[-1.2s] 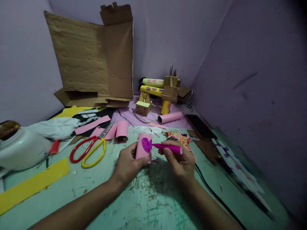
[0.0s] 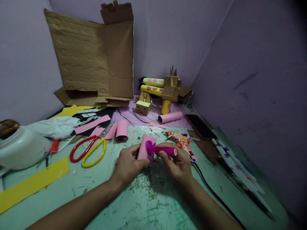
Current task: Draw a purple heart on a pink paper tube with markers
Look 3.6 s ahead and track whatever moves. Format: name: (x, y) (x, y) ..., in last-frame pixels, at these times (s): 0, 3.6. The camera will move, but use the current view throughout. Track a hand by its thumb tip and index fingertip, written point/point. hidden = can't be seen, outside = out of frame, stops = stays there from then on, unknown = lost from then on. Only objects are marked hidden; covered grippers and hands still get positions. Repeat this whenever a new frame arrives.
purple marker: (164, 151) (275, 154)
smartphone with lit screen: (237, 166) (250, 180)
right hand: (160, 153)/(157, 148) (243, 154)/(255, 148)

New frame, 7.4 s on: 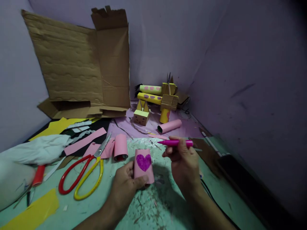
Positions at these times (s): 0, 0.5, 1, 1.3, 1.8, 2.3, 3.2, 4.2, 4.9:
purple marker: (176, 143) (165, 157) (165, 160) (164, 162) (163, 163) (162, 163) (163, 166) (164, 163) (164, 166)
left hand: (151, 177)/(147, 168) (149, 182)/(146, 170) (152, 179)/(149, 170) (154, 181)/(149, 171) (154, 182)/(150, 172) (153, 183)/(150, 172) (156, 185)/(151, 173) stops
right hand: (182, 138)/(171, 138) (165, 153)/(160, 151) (162, 158)/(159, 157) (162, 162)/(158, 162) (160, 162)/(156, 161) (159, 163)/(156, 164) (159, 165)/(156, 167) (161, 163)/(158, 165) (159, 166)/(157, 166)

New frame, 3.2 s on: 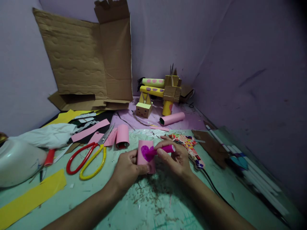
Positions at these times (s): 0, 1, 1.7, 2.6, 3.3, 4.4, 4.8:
purple marker: (161, 150) (163, 148) (163, 150) (161, 152) (161, 153) (164, 153) (169, 145)
left hand: (154, 169)/(151, 159) (153, 170)/(151, 160) (154, 170)/(152, 159) (152, 169)/(148, 161) (151, 170)/(150, 160) (153, 169)/(150, 159) (149, 162)/(145, 154)
right hand: (157, 150)/(154, 151) (160, 149)/(157, 150) (158, 151)/(155, 151) (156, 153)/(153, 152) (157, 154)/(153, 154) (158, 152)/(156, 155) (167, 143)/(164, 144)

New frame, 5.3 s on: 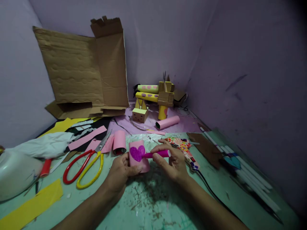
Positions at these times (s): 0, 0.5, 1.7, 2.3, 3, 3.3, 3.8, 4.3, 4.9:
purple marker: (157, 154) (158, 152) (161, 148) stops
left hand: (144, 167)/(141, 156) (146, 168)/(143, 160) (146, 169)/(144, 162) (147, 170)/(145, 163) (147, 170)/(146, 161) (148, 171)/(146, 162) stops
right hand: (154, 154)/(151, 154) (156, 151)/(153, 151) (160, 147)/(156, 147) (160, 146)/(156, 146) (160, 146)/(157, 146) (160, 147)/(157, 148) stops

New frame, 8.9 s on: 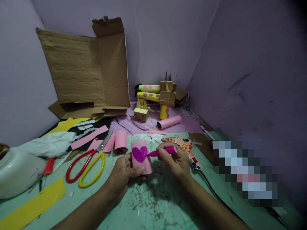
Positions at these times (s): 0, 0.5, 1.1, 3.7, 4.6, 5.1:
purple marker: (162, 151) (162, 151) (163, 151) (177, 141) (167, 156) (165, 155)
right hand: (160, 150)/(158, 153) (160, 149)/(157, 151) (160, 150)/(157, 150) (177, 138)/(173, 138) (164, 153)/(162, 156) (161, 154)/(159, 154)

